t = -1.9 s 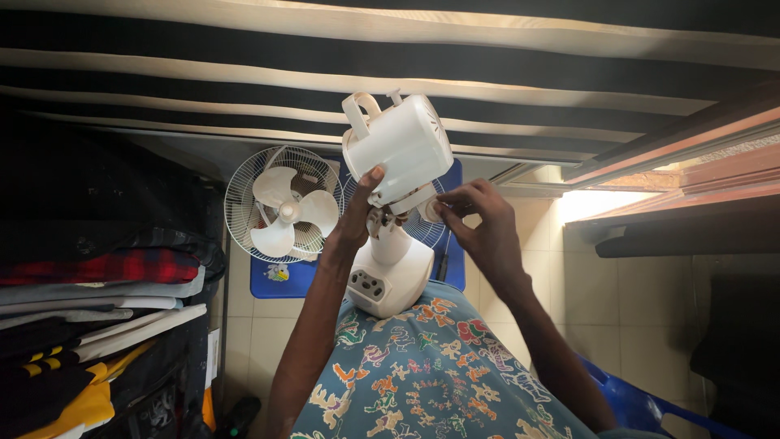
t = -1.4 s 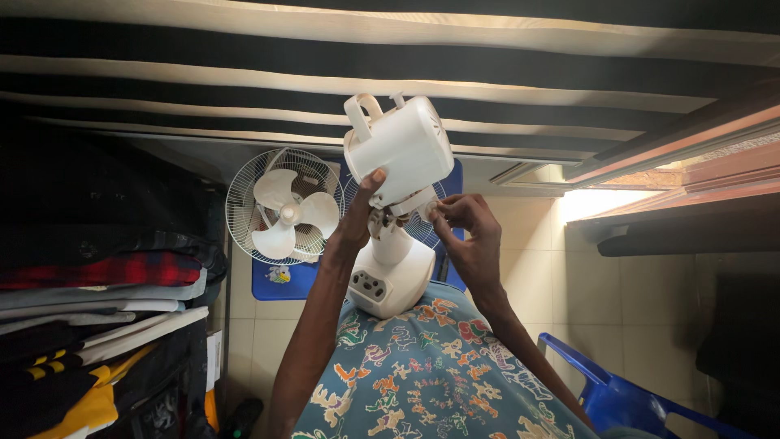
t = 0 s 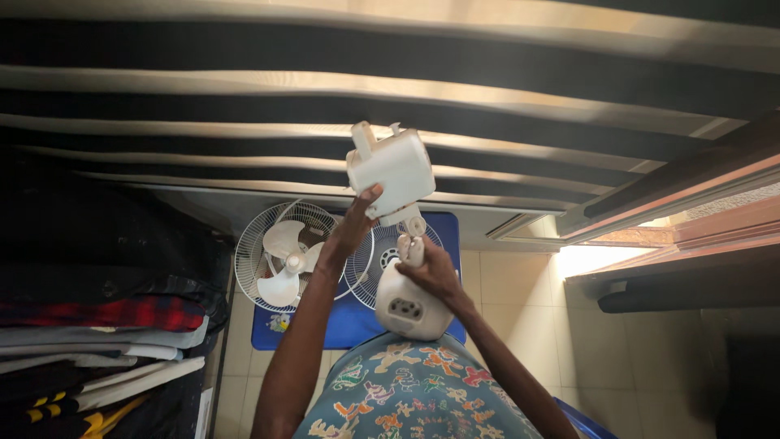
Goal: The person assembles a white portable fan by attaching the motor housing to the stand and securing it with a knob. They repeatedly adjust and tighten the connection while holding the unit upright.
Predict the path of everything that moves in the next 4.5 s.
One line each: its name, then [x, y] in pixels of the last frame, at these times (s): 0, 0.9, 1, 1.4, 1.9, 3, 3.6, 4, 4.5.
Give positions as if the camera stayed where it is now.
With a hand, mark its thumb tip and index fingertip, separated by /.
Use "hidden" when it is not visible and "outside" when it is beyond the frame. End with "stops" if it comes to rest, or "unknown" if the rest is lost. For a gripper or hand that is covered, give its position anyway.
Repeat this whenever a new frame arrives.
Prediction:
white fan motor housing: [392, 171] [411, 173] [412, 174] [411, 172] [414, 168] [428, 174] [428, 173] [425, 172] [441, 167]
left hand: [375, 188]/[389, 179] [412, 191]/[407, 188] [413, 192]/[406, 188] [413, 192]/[402, 187] [423, 190]/[393, 181] [438, 211]/[403, 185] [445, 204]/[404, 189] [445, 209]/[400, 186] [432, 213]/[402, 171]
right hand: [398, 267]/[405, 243] [400, 262]/[409, 251] [400, 261]/[409, 250] [402, 257]/[412, 242] [399, 246]/[412, 226] [405, 245]/[414, 228] [402, 244]/[412, 223] [407, 241]/[416, 223] [403, 237]/[412, 211]

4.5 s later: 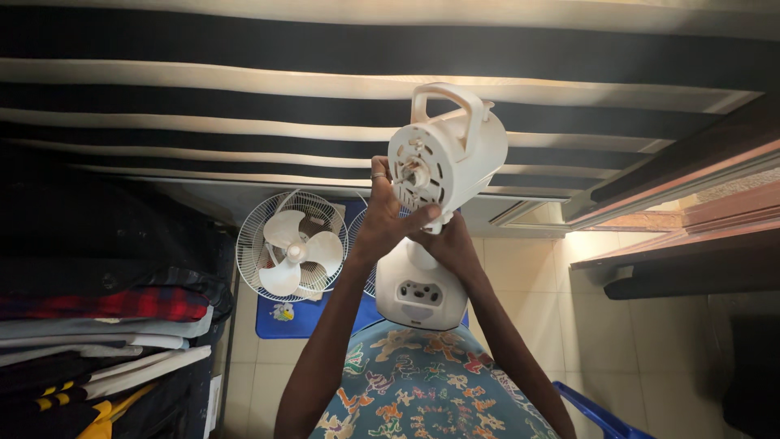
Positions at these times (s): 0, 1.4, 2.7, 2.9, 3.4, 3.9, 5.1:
white fan motor housing: [447, 159] [441, 166] [434, 173] [435, 173] [431, 172] [426, 158] [430, 158]
white fan stand with buttons: [420, 287] [418, 301] [423, 304] [423, 303] [439, 307] [454, 321] [425, 311]
left hand: [438, 208]/[406, 162] [442, 189]/[410, 134] [420, 199]/[423, 178] [422, 201]/[408, 158] [415, 202]/[383, 150] [391, 187]/[411, 168] [407, 190]/[382, 164]
right hand: [407, 230]/[416, 202] [401, 240]/[399, 232] [398, 247]/[407, 242] [399, 246]/[409, 242] [426, 268]/[429, 218] [431, 262]/[453, 228] [412, 243]/[445, 211]

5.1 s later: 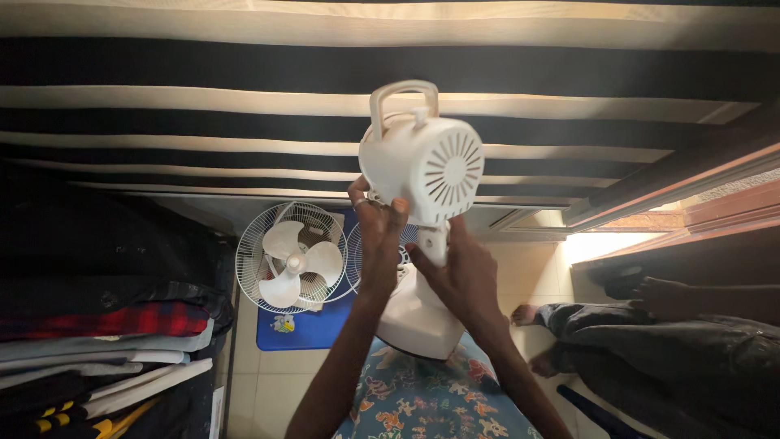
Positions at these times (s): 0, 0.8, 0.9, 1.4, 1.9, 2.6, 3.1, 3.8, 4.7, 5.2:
white fan motor housing: [422, 165] [428, 193] [429, 190] [388, 167] [368, 177] [411, 165] [440, 180] [412, 180] [312, 213] [297, 244]
white fan stand with buttons: [422, 316] [421, 322] [423, 319] [467, 268] [469, 276] [407, 287] [397, 304] [428, 341] [404, 333] [414, 323]
left hand: [399, 196]/[375, 172] [380, 193]/[409, 180] [379, 188]/[407, 175] [324, 173]/[366, 147] [336, 189]/[374, 162] [377, 172]/[386, 151] [442, 203]/[387, 140] [399, 223]/[385, 190] [306, 242]/[314, 225] [304, 266]/[302, 247]
right hand: [407, 248]/[438, 216] [428, 301]/[419, 280] [427, 298]/[418, 282] [406, 260]/[433, 242] [389, 261]/[417, 243] [407, 252]/[422, 225] [434, 264]/[407, 250] [437, 244]/[406, 268] [447, 249]/[446, 254] [439, 226]/[436, 209]

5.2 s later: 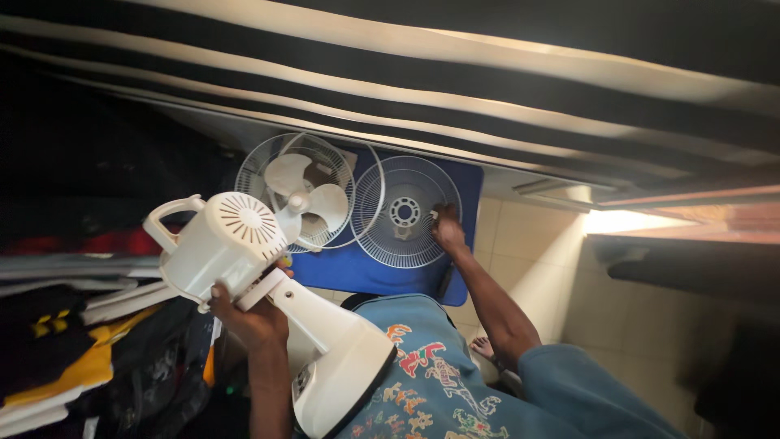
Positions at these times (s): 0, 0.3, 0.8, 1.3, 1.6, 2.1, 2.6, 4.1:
white fan motor housing: [223, 250] [234, 248] [285, 203] [332, 198] [335, 202] [346, 197] [366, 202] [350, 237]
white fan stand with buttons: [335, 360] [344, 354] [343, 347] [336, 357] [331, 361] [333, 358] [316, 356] [368, 395]
white knob with metal bolt: [434, 215] [430, 219] [423, 228] [443, 283] [443, 282] [436, 258] hidden hidden
left hand: [215, 287]/[239, 246] [225, 286]/[249, 247] [271, 234]/[307, 217] [306, 227]/[352, 221] [306, 234]/[353, 219] [316, 230]/[361, 223] [341, 251]/[332, 208] [369, 283]/[323, 247]
right hand: [432, 218]/[434, 199] [434, 222]/[436, 207] [423, 232]/[421, 227] [411, 328]/[423, 308] [402, 337]/[407, 316] [415, 298]/[398, 291] [380, 288]/[381, 279] [420, 278]/[375, 291]

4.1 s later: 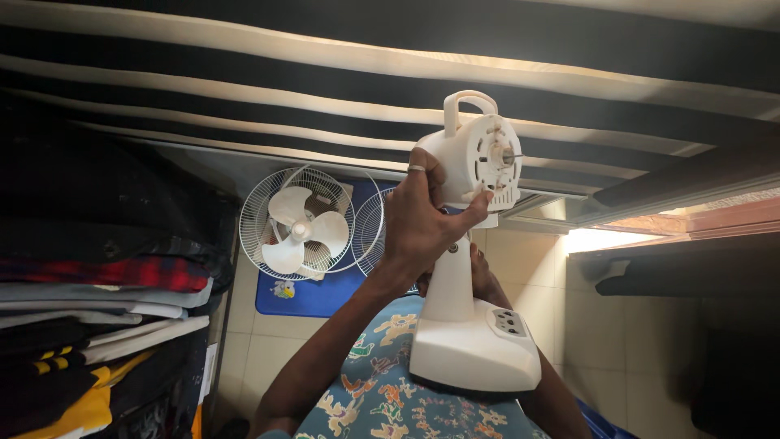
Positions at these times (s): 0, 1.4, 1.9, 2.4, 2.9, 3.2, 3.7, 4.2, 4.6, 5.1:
white fan motor housing: [469, 163] [429, 172] [444, 177] [452, 175] [454, 175] [458, 176] [458, 175] [454, 176] [440, 178] [441, 177]
white fan stand with buttons: [469, 338] [426, 325] [428, 327] [428, 323] [428, 318] [428, 319] [427, 317] [426, 318] [422, 313] [419, 310]
white knob with metal bolt: hidden [467, 261] [475, 250] [458, 245] [456, 241] [459, 246] [459, 247] [453, 246] [442, 237] [444, 239]
left hand: [489, 198]/[442, 180] [391, 191]/[432, 195] [397, 189]/[435, 192] [395, 190]/[424, 186] [398, 186]/[433, 182] [403, 184]/[440, 185] [403, 182]/[440, 186] [400, 184]/[437, 184] [396, 186]/[429, 187] [397, 187]/[431, 193]
right hand: [478, 243]/[434, 267] [464, 256]/[456, 249] [467, 261]/[466, 244] [451, 256]/[465, 239] [457, 239]/[463, 256] [459, 261]/[474, 242] [464, 249]/[473, 266] [466, 236]/[472, 273] [447, 246]/[448, 247] [443, 254]/[452, 244]

